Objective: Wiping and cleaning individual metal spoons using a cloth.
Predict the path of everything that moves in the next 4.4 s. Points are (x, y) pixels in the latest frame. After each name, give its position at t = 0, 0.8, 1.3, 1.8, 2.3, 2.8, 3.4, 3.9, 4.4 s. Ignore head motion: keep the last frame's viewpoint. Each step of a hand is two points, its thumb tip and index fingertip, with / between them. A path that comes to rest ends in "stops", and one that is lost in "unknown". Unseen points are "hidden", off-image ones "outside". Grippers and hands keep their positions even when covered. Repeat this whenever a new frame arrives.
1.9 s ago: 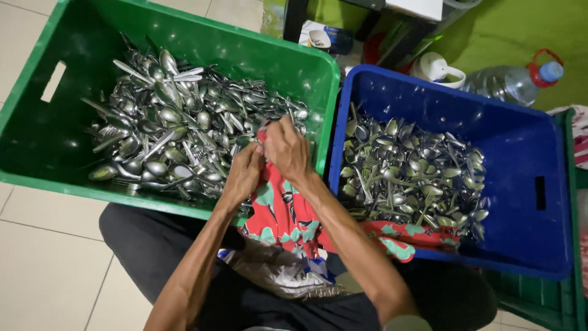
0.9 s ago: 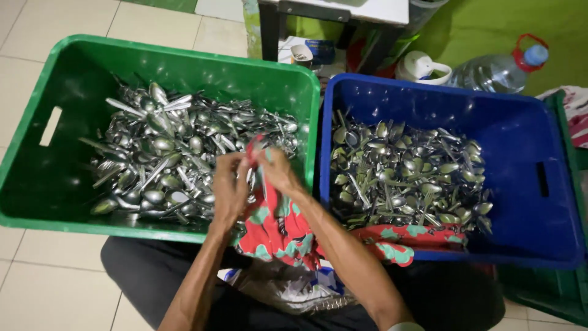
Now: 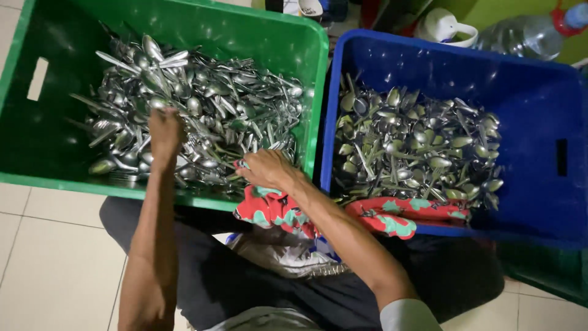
red floral cloth: (276, 210) (274, 213) (273, 200) (281, 184) (274, 193) (280, 194) (275, 192) (274, 196) (278, 198)
metal spoon: hidden hidden hidden (234, 131) (252, 127) (247, 125) (246, 125) (235, 124) (255, 129)
left hand: (171, 108)/(176, 109) (225, 124)/(217, 126) (209, 99)/(208, 94) (206, 91)/(212, 96) (243, 109)/(244, 115) (229, 103)/(231, 106) (229, 104)/(232, 108) (210, 96)/(210, 103) (243, 114)/(245, 119)
right hand: (238, 173)/(258, 172) (245, 176)/(260, 176) (260, 141)/(267, 145) (282, 114)/(276, 114) (259, 132)/(263, 143) (261, 141)/(265, 151) (259, 138)/(259, 147) (257, 145)/(258, 154) (263, 138)/(264, 149)

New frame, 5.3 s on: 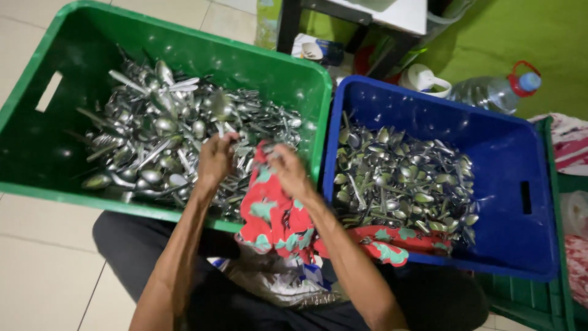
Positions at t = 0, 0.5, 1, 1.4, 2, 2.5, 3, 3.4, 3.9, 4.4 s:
red floral cloth: (276, 211) (277, 198) (277, 195) (275, 199) (273, 204) (275, 199) (274, 208) (275, 210) (274, 209) (272, 203)
metal spoon: (221, 120) (256, 140) (246, 135) (252, 140) (254, 148) (262, 144) (256, 140) (254, 135) (259, 135) (264, 134)
left hand: (227, 136)/(237, 140) (250, 154)/(250, 168) (239, 148)/(244, 159) (245, 153)/(248, 164) (249, 154)/(247, 158) (252, 157)/(249, 159) (242, 152)/(248, 159) (245, 153)/(244, 156) (257, 164)/(253, 164) (256, 157)/(257, 167)
right hand: (270, 159)/(266, 154) (265, 128)/(266, 127) (285, 118)/(285, 110) (273, 124)/(267, 116) (264, 127)/(261, 116) (278, 120)/(276, 119) (262, 139)/(259, 131) (271, 132)/(269, 130) (269, 132)/(268, 131) (263, 131)/(261, 137)

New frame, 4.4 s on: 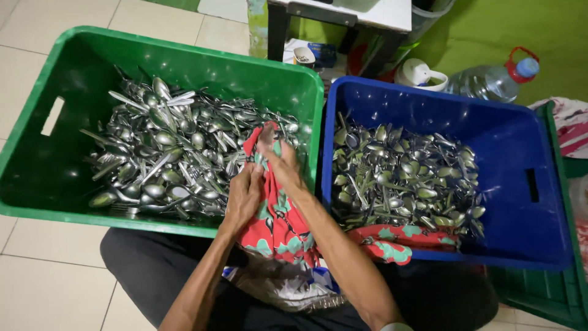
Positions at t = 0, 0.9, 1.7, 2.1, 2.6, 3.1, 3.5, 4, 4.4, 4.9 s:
red floral cloth: (277, 211) (272, 221) (269, 231) (274, 230) (297, 215) (340, 247) (324, 184) (300, 216) (301, 217) (308, 208)
metal spoon: (266, 145) (260, 155) (164, 124) hidden hidden hidden hidden hidden hidden hidden
left hand: (259, 167)/(260, 177) (243, 159)/(236, 177) (151, 112)/(152, 108) (292, 143)/(288, 121) (284, 219)/(285, 216) (318, 260)/(293, 216) (335, 261)/(324, 265) (220, 147)/(205, 152) (209, 147)/(205, 148) (250, 162)/(235, 164)
right hand: (265, 142)/(263, 148) (255, 151)/(257, 168) (243, 182)/(250, 176) (258, 163)/(258, 156) (296, 169)/(298, 156) (361, 266)/(343, 246) (315, 131)/(316, 116) (266, 160)/(271, 148) (269, 157)/(272, 150) (310, 138)/(312, 134)

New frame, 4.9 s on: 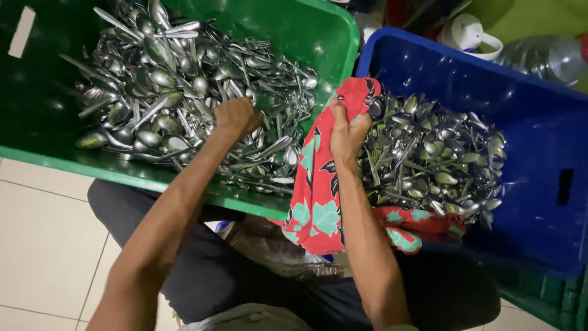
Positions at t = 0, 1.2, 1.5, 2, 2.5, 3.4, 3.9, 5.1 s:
red floral cloth: (321, 179) (316, 177) (309, 180) (310, 169) (308, 177) (306, 202) stops
metal spoon: hidden hidden (248, 89) (231, 86) (228, 90) (262, 104) (266, 111) (265, 110)
left hand: (260, 115)/(243, 115) (221, 107)/(222, 110) (227, 109)/(240, 110) (234, 119)/(242, 122) (224, 106)/(219, 112) (254, 122)/(252, 138) stops
right hand: (336, 100)/(340, 96) (316, 105)/(318, 93) (310, 95)/(327, 76) (317, 75)/(312, 79) (306, 83)/(312, 75) (274, 102)/(274, 101) (276, 99)/(279, 98) (285, 104)/(287, 102)

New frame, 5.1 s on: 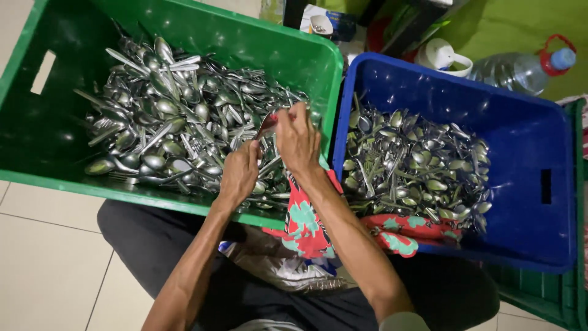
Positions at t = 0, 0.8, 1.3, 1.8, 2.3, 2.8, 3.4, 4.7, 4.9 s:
red floral cloth: (306, 213) (309, 218) (305, 201) (306, 211) (308, 214) (302, 196) (300, 203) (302, 207) (303, 208)
metal spoon: (263, 129) (268, 121) (253, 120) (261, 127) (255, 131) (273, 135) (282, 125) (263, 138) (268, 140)
left hand: (255, 142)/(256, 156) (256, 144)/(256, 156) (247, 137)/(250, 143) (249, 137)/(257, 150) (248, 138)/(255, 151) (263, 155)/(259, 153) (289, 170)/(276, 163) (250, 95)/(276, 104) (252, 96)/(282, 98)
right hand: (282, 121)/(283, 120) (261, 137)/(265, 131) (290, 112)/(293, 108) (276, 120)/(275, 107) (267, 130)/(263, 119) (287, 106)/(283, 102) (284, 115)/(289, 110) (280, 118)/(274, 116) (275, 123)/(269, 110)

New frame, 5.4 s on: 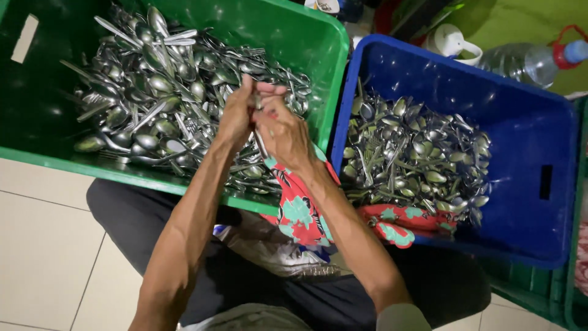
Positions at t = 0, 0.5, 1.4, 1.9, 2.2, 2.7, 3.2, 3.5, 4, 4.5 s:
red floral cloth: (299, 204) (297, 207) (302, 185) (301, 202) (298, 202) (299, 183) (292, 202) (294, 197) (297, 209) (292, 203)
metal spoon: (258, 124) (235, 110) (255, 104) (254, 113) (250, 117) (258, 107) (247, 122) (252, 130) (251, 122) (238, 119)
left hand: (243, 75)/(273, 89) (215, 64)/(237, 80) (227, 97)/(237, 100) (228, 108)/(239, 110) (232, 118)/(243, 118) (227, 110)/(237, 111) (243, 110)/(260, 114) (243, 104)/(263, 95) (240, 101)/(260, 93) (211, 115)/(214, 104)
right hand: (260, 123)/(254, 116) (255, 147)/(248, 142) (304, 96)/(305, 89) (277, 110)/(275, 93) (266, 116)/(264, 93) (299, 96)/(302, 91) (256, 138)/(252, 125) (279, 116)/(281, 104) (258, 136)/(252, 127) (259, 132)/(273, 128)

